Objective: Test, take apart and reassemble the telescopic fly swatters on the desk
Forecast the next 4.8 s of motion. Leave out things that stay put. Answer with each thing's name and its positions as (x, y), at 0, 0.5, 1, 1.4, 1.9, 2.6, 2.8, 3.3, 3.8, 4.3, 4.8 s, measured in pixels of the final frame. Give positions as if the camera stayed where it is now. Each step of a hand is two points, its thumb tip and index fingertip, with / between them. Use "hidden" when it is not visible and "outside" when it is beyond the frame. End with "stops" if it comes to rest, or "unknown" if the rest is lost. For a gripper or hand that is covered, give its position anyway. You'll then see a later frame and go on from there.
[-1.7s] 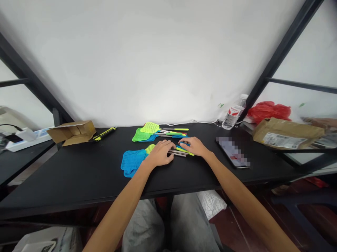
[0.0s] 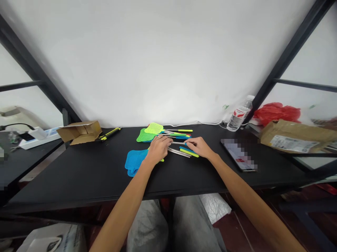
blue fly swatter head: (136, 160) (136, 160) (140, 160) (140, 160) (137, 148) (147, 138) (149, 140) (149, 141) (151, 144) (151, 142) (150, 131)
telescopic handle with blue grip: (183, 143) (183, 146) (179, 143) (179, 144) (179, 144) (181, 142) (180, 142) (180, 143) (181, 146) (180, 146) (179, 133)
left hand: (169, 143)/(173, 143) (176, 146)/(181, 144) (142, 166)/(139, 145) (140, 171)/(140, 145) (142, 152)/(135, 142) (146, 132)/(142, 133) (148, 133)/(144, 134) (149, 135)/(145, 135) (154, 138)/(149, 134) (148, 138)/(146, 134) (142, 133)/(135, 129)
right hand: (187, 143)/(184, 145) (181, 148)/(178, 147) (183, 145)/(181, 145) (183, 146)/(181, 146) (183, 146)/(181, 146) (184, 144)/(182, 144) (184, 144)/(181, 145) (184, 146)/(181, 145) (184, 148)/(181, 149) (184, 146)/(181, 146) (193, 134)/(190, 132)

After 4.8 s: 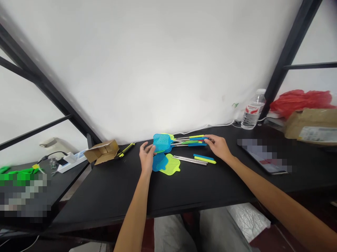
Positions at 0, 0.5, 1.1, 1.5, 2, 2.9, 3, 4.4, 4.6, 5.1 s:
blue fly swatter head: (160, 162) (160, 162) (160, 162) (160, 162) (160, 162) (160, 162) (160, 162) (160, 162) (160, 162) (152, 162)
telescopic handle with yellow grip: (203, 160) (203, 160) (197, 158) (201, 153) (194, 149) (193, 152) (193, 151) (192, 153) (190, 153) (195, 155)
left hand: (155, 146)/(149, 142) (170, 156)/(173, 154) (178, 160)/(179, 160) (175, 156)/(176, 159) (163, 148)/(165, 153) (168, 149)/(170, 155) (169, 149)/(170, 155) (174, 151)/(173, 154) (177, 159)/(173, 149) (176, 169)/(172, 151)
right hand: (206, 140)/(203, 138) (205, 142)/(202, 139) (198, 159)/(196, 156) (200, 155)/(196, 154) (197, 151)/(194, 152) (196, 154)/(195, 155) (196, 154)/(195, 155) (194, 154)/(192, 154) (196, 150)/(195, 154) (199, 150)/(200, 154)

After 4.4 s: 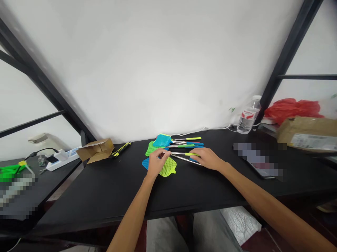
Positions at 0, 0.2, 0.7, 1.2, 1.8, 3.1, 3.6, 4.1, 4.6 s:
yellow fly swatter head: (168, 167) (168, 166) (166, 165) (166, 164) (166, 164) (149, 166) (162, 162) (162, 162) (168, 135)
blue fly swatter head: (147, 164) (147, 164) (147, 162) (147, 162) (147, 162) (151, 161) (162, 158) (160, 156) (149, 149)
telescopic handle with yellow grip: (189, 154) (187, 154) (192, 157) (193, 159) (193, 158) (185, 157) (193, 151) (194, 150) (193, 140)
left hand: (170, 152)/(170, 155) (173, 160)/(170, 150) (172, 171)/(168, 152) (173, 172)/(169, 156) (173, 171)/(169, 156) (177, 166)/(172, 155) (159, 151)/(157, 153) (155, 150)/(154, 150) (139, 147)/(140, 148)
right hand: (191, 156)/(188, 155) (193, 152)/(192, 156) (195, 152)/(196, 156) (197, 152)/(202, 158) (196, 152)/(201, 157) (188, 158)/(188, 158) (198, 151)/(198, 152) (198, 150)/(198, 150) (201, 144)/(197, 140)

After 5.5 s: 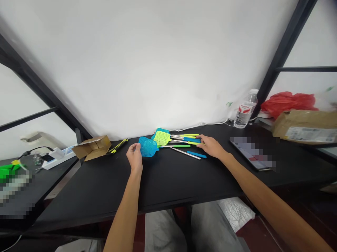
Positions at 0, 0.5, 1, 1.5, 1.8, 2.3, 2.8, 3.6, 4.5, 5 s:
yellow fly swatter head: (162, 138) (156, 145) (156, 149) (163, 130) (162, 138) stops
blue fly swatter head: (148, 147) (144, 148) (160, 158) (147, 147) (150, 147) (153, 149) stops
telescopic handle with blue grip: (191, 153) (191, 153) (191, 153) (191, 153) (191, 153) (187, 154) (187, 147) (187, 149) (190, 143) (190, 142)
left hand: (139, 144)/(138, 144) (142, 143)/(147, 144) (154, 145)/(154, 147) (141, 146)/(143, 142) (144, 147)/(146, 142) (147, 147)/(150, 145) (149, 147)/(151, 143) (151, 147)/(153, 144) (156, 148)/(155, 145) (156, 148)/(156, 146)
right hand: (198, 144)/(196, 139) (198, 139)/(195, 140) (193, 145)/(192, 150) (197, 137)/(193, 136) (195, 142)/(192, 140) (189, 156)/(191, 154) (190, 148)/(190, 150) (190, 150)/(189, 151) (197, 143)/(193, 143) (198, 142)/(194, 141)

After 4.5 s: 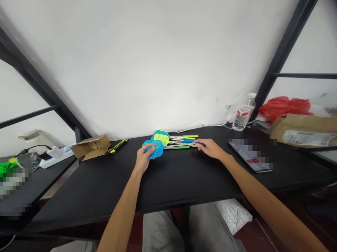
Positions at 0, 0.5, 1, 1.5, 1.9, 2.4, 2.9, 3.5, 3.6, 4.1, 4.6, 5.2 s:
blue fly swatter head: (161, 132) (161, 132) (161, 132) (161, 132) (161, 132) (161, 132) (161, 132) (161, 132) (161, 132) (160, 135) (161, 136) (167, 145)
yellow fly swatter head: (162, 139) (162, 139) (162, 139) (162, 139) (162, 139) (162, 139) (162, 139) (162, 139) (162, 139) (160, 142) (158, 143) (156, 148)
blue fly swatter head: (154, 149) (154, 149) (155, 149) (155, 150) (156, 150) (160, 152) (157, 148) (156, 146) (156, 147) (156, 152) (141, 158) (137, 155)
telescopic handle with yellow grip: (185, 144) (185, 144) (185, 144) (185, 144) (185, 144) (185, 144) hidden hidden hidden hidden hidden (162, 181)
telescopic handle with blue grip: (190, 144) (190, 144) (190, 144) (189, 145) (188, 148) (188, 152) (184, 148) (184, 147) (183, 147) hidden hidden (156, 180)
left hand: (156, 148)/(155, 146) (156, 148)/(155, 146) (156, 148)/(155, 146) (157, 149)/(156, 147) (157, 150)/(156, 148) (162, 151)/(162, 151) (156, 147)/(154, 142) (155, 149)/(153, 145) (155, 149)/(154, 145) (155, 150)/(155, 145) (154, 149)/(155, 146) (155, 149)/(159, 148)
right hand: (196, 145)/(193, 144) (197, 144)/(194, 143) (198, 145)/(194, 144) (197, 146)/(194, 144) (194, 151)/(192, 150) (189, 154)/(188, 156) (189, 150)/(186, 147) (190, 149)/(189, 142) (189, 149)/(190, 139) (181, 150)/(179, 137) (174, 158)/(176, 145) (163, 195)/(161, 171)

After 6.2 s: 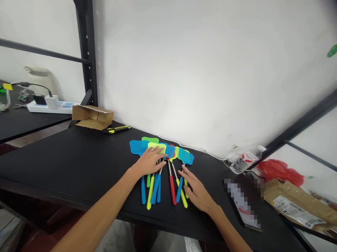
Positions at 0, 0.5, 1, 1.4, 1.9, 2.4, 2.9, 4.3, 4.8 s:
blue fly swatter head: (185, 157) (181, 151) (185, 153) (184, 152) (172, 149) (167, 146) (166, 146) (159, 146) (159, 146)
yellow fly swatter head: (157, 148) (156, 148) (151, 147) (154, 147) (148, 143) (144, 140) (142, 140) (134, 139) (134, 139)
blue fly swatter head: (139, 147) (139, 146) (136, 145) (140, 147) (133, 144) (130, 139) (128, 138) (121, 136) (121, 136)
telescopic handle with blue grip: (181, 184) (179, 176) (180, 177) hidden hidden hidden hidden (127, 171) (127, 171)
telescopic handle with yellow grip: (152, 185) (156, 185) (151, 181) hidden hidden hidden hidden (104, 167) (104, 167)
telescopic handle with blue grip: (143, 183) (141, 184) (138, 183) (135, 177) (131, 170) (126, 163) (122, 163) (99, 166) (99, 166)
green fly swatter: (150, 140) (151, 140) (152, 139) (155, 140) (148, 136) (143, 133) (142, 133) (138, 132) (138, 132)
yellow fly swatter: hidden hidden (190, 149) (190, 157) (177, 154) (168, 152) (174, 153) (194, 145) (197, 146)
red fly swatter: (173, 151) (175, 148) (176, 152) (178, 152) (168, 148) (163, 145) (160, 145) (151, 146) (151, 146)
blue fly swatter: (170, 150) (171, 149) (169, 149) (171, 149) (162, 145) (157, 142) (154, 142) (147, 142) (147, 142)
yellow fly swatter: (176, 153) (176, 153) (178, 154) (181, 154) (170, 150) (165, 146) (163, 147) (155, 147) (155, 147)
left hand: (165, 161)/(168, 156) (171, 164)/(172, 157) (160, 169)/(161, 158) (172, 188)/(170, 168) (152, 185)/(158, 166) (151, 193)/(160, 174) (146, 186)/(154, 176) (175, 158)/(173, 158) (175, 157)/(173, 161)
right hand: (186, 185)/(178, 172) (183, 173)/(175, 163) (194, 175)/(183, 164) (183, 180)/(175, 173) (163, 178)/(157, 168) (160, 173)/(158, 165) (178, 171)/(179, 174) (182, 150)/(177, 154) (187, 149)/(181, 151)

